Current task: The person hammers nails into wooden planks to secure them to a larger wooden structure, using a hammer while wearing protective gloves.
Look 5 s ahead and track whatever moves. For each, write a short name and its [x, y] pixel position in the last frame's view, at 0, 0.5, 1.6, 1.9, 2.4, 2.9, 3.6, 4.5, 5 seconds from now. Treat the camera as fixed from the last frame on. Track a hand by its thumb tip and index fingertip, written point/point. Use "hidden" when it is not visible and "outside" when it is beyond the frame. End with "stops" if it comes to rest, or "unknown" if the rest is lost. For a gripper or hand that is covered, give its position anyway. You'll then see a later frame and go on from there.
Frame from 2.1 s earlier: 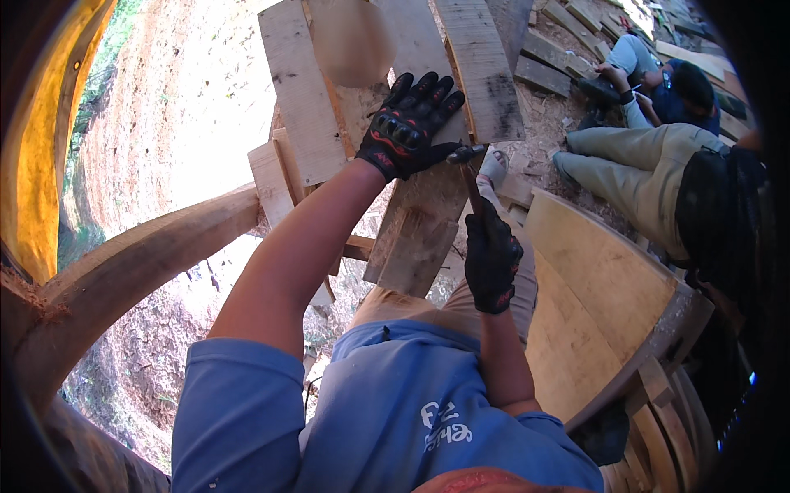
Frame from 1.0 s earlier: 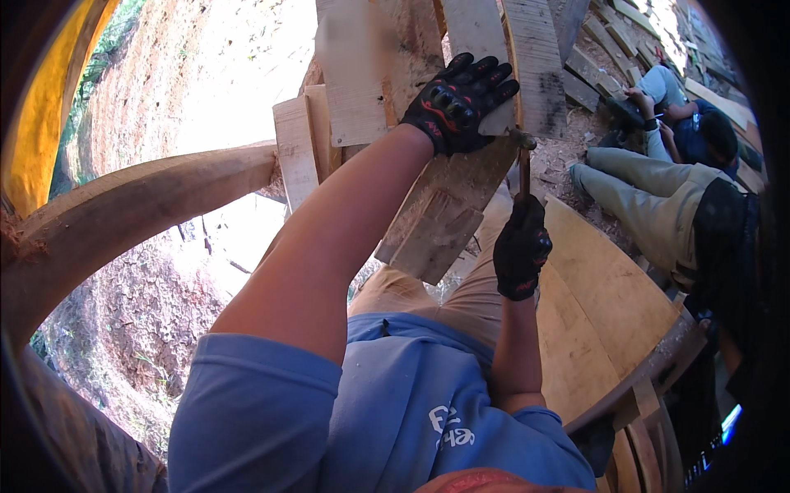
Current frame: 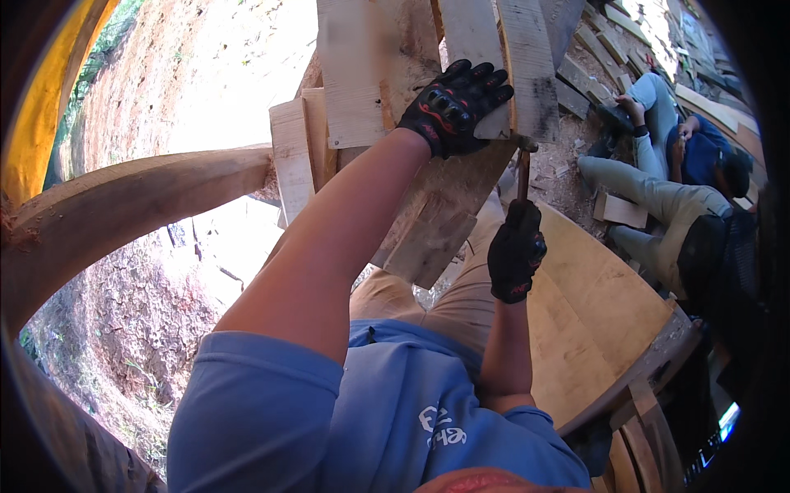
ball-peen hammer with wooden handle: [523, 179] [600, 233] [529, 185] [540, 195] [564, 203] [552, 226] [551, 226] [555, 194] [573, 248]
right hand: [520, 214]/[527, 208] [551, 233]/[555, 226] [516, 209]/[513, 209] [524, 211]/[526, 210] [530, 222]/[529, 222] [521, 229]/[521, 226] [517, 218]/[522, 213] [527, 221]/[525, 217] [528, 222]/[524, 220]

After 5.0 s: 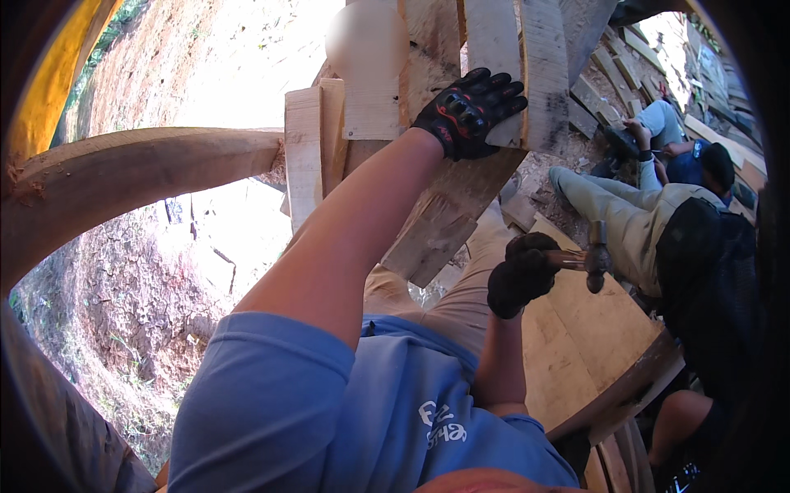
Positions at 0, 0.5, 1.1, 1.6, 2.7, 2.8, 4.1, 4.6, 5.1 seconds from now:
ball-peen hammer with wooden handle: [569, 260] [532, 184] [556, 234] [521, 182] [588, 198] [601, 212] [550, 207] [549, 198] [610, 283]
left hand: [497, 144]/[525, 100] [495, 143]/[525, 98] [498, 145]/[527, 100] [500, 143]/[525, 99] [496, 141]/[523, 96] [496, 142]/[523, 97] [475, 154]/[501, 102] [477, 156]/[499, 111] [491, 156]/[518, 111]
right hand: [528, 231]/[525, 229] [518, 217]/[515, 215] [521, 222]/[521, 222] [513, 216]/[509, 216] [547, 217]/[540, 223] [545, 217]/[539, 223] [539, 220]/[525, 228] [544, 214]/[532, 224] [586, 299]/[582, 299]

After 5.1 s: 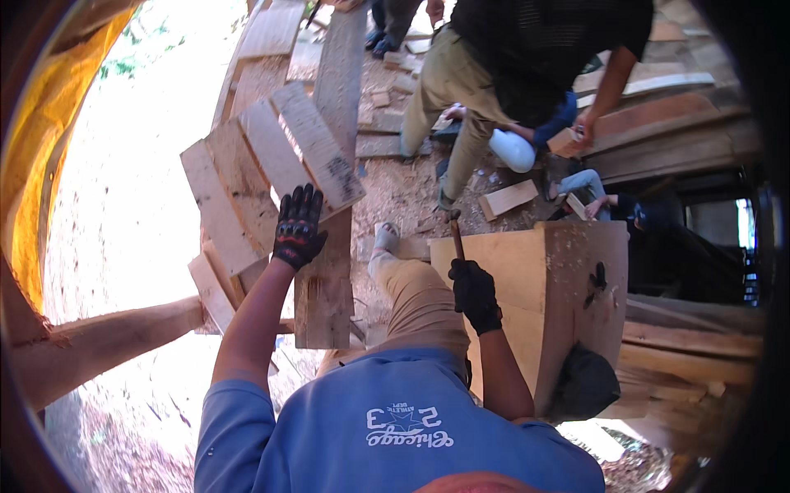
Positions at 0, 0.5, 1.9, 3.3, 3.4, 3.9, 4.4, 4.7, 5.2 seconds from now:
ball-peen hammer with wooden handle: [458, 243] [553, 338] [561, 340] stops
left hand: [326, 233]/[320, 193] [305, 313]/[300, 287] [293, 340]/[290, 324] [325, 367]/[328, 357] [312, 366]/[317, 359] [288, 382]/[294, 376] [286, 378]/[288, 371] [281, 370]/[278, 362] [297, 328]/[302, 325]
right hand: [455, 268]/[455, 270] [537, 351]/[540, 357] [583, 366]/[594, 360] [349, 372]/[336, 352] [348, 362]/[337, 345] [358, 286]/[363, 276] [359, 287]/[360, 279] [347, 305]/[352, 297] [434, 326]/[448, 320]

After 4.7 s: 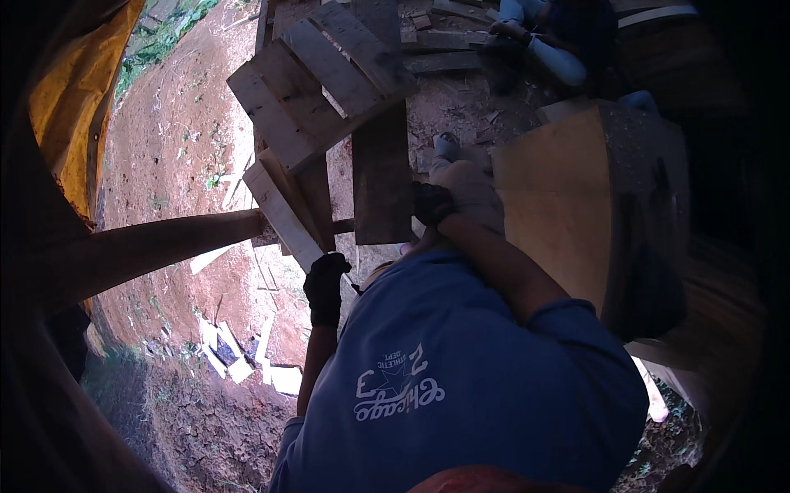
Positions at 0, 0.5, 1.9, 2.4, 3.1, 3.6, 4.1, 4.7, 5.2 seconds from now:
ball-peen hammer with wooden handle: [627, 226] [627, 226] [513, 202] [501, 191] [492, 190] stops
left hand: [340, 265]/[338, 257] [358, 218]/[363, 215] [285, 145]/[285, 138] [313, 140]/[308, 137] [330, 130]/[329, 127] [332, 131]/[328, 128] [330, 131]/[324, 132] [341, 120]/[333, 122] [341, 122]/[334, 124]
right hand: [411, 203]/[415, 195] [500, 206]/[515, 202] [521, 217]/[511, 217] [506, 206]/[495, 206] [498, 200]/[491, 205] [492, 206]/[485, 205] [480, 196]/[485, 207] [489, 205]/[487, 210] [493, 199]/[487, 200]

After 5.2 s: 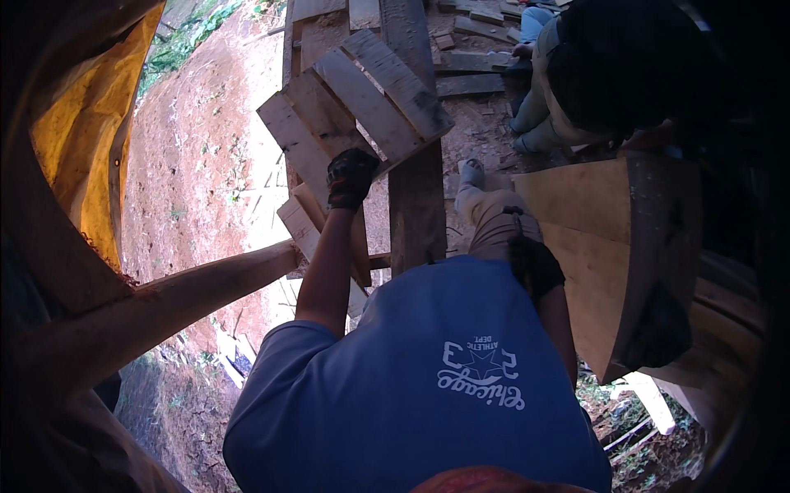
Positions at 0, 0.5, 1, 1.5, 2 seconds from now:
left hand: [376, 161]/[369, 163] [381, 158]/[375, 158] [368, 158]/[359, 157] [357, 163]/[361, 156] [332, 154]/[344, 144]

